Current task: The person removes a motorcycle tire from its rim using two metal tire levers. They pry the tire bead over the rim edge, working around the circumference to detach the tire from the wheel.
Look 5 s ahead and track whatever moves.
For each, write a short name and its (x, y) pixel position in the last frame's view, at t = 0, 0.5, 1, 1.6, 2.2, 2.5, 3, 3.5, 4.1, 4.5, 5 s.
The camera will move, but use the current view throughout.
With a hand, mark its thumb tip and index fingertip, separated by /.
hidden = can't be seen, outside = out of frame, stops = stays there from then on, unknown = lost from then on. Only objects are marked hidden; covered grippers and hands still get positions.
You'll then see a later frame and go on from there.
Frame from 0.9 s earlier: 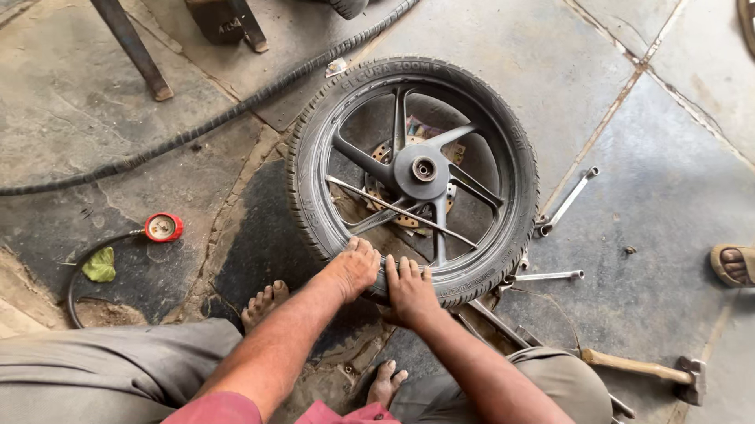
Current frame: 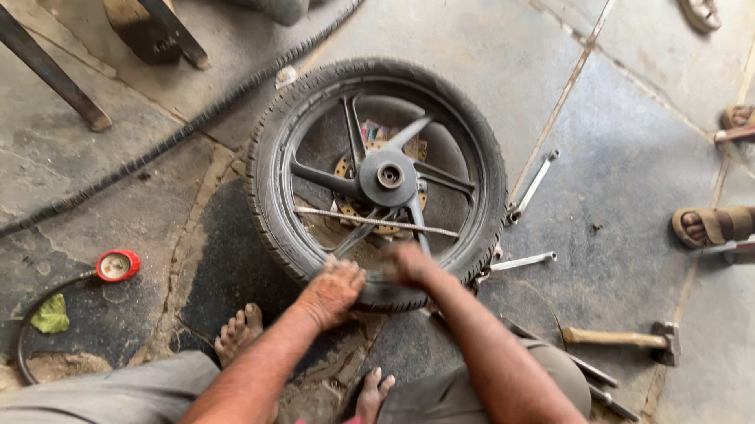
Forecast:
motorcycle wheel with black tire and brake disc: (387, 178) (389, 151) (385, 184) (363, 172) (376, 147) (377, 144) (376, 150) (371, 155) (376, 150) stops
thin silver metal tire lever: (376, 221) (392, 190) (531, 250) (507, 55) stops
left hand: (347, 302)/(359, 266) (342, 292)/(341, 245) (384, 320)/(375, 280) (276, 247)/(266, 231) (282, 92)/(267, 63) (353, 59)/(353, 24) (383, 68)/(382, 20) (389, 69)/(380, 26) (387, 52)/(385, 20) (382, 41)/(383, 21) (409, 37)/(410, 17)
right hand: (386, 273)/(382, 251) (406, 202)/(401, 196) (528, 259)/(533, 256) (360, 258)/(373, 242) (367, 227)/(396, 218) (367, 218)/(398, 207) (364, 219)/(399, 213) (386, 203)/(394, 213) (414, 66)/(433, 16) (420, 51)/(428, 30) (416, 49)/(429, 38)

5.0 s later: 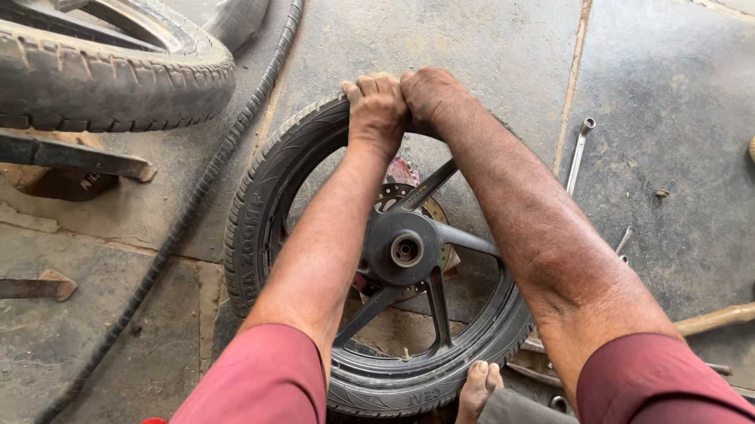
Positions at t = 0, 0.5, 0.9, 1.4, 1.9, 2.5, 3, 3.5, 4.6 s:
left hand: (390, 103)/(381, 79) (380, 107)/(379, 95) (379, 112)/(381, 95) (375, 120)/(379, 106) (372, 115)/(374, 101) (380, 124)/(378, 100) (373, 123)/(372, 108) (374, 119)/(377, 104) (374, 107)/(378, 89)
right hand: (404, 116)/(415, 96) (388, 159)/(389, 120) (371, 148)/(386, 112) (384, 146)/(386, 109) (376, 121)/(373, 118) (394, 122)/(402, 113) (394, 121)/(404, 133) (391, 121)/(393, 116) (379, 144)/(375, 142)

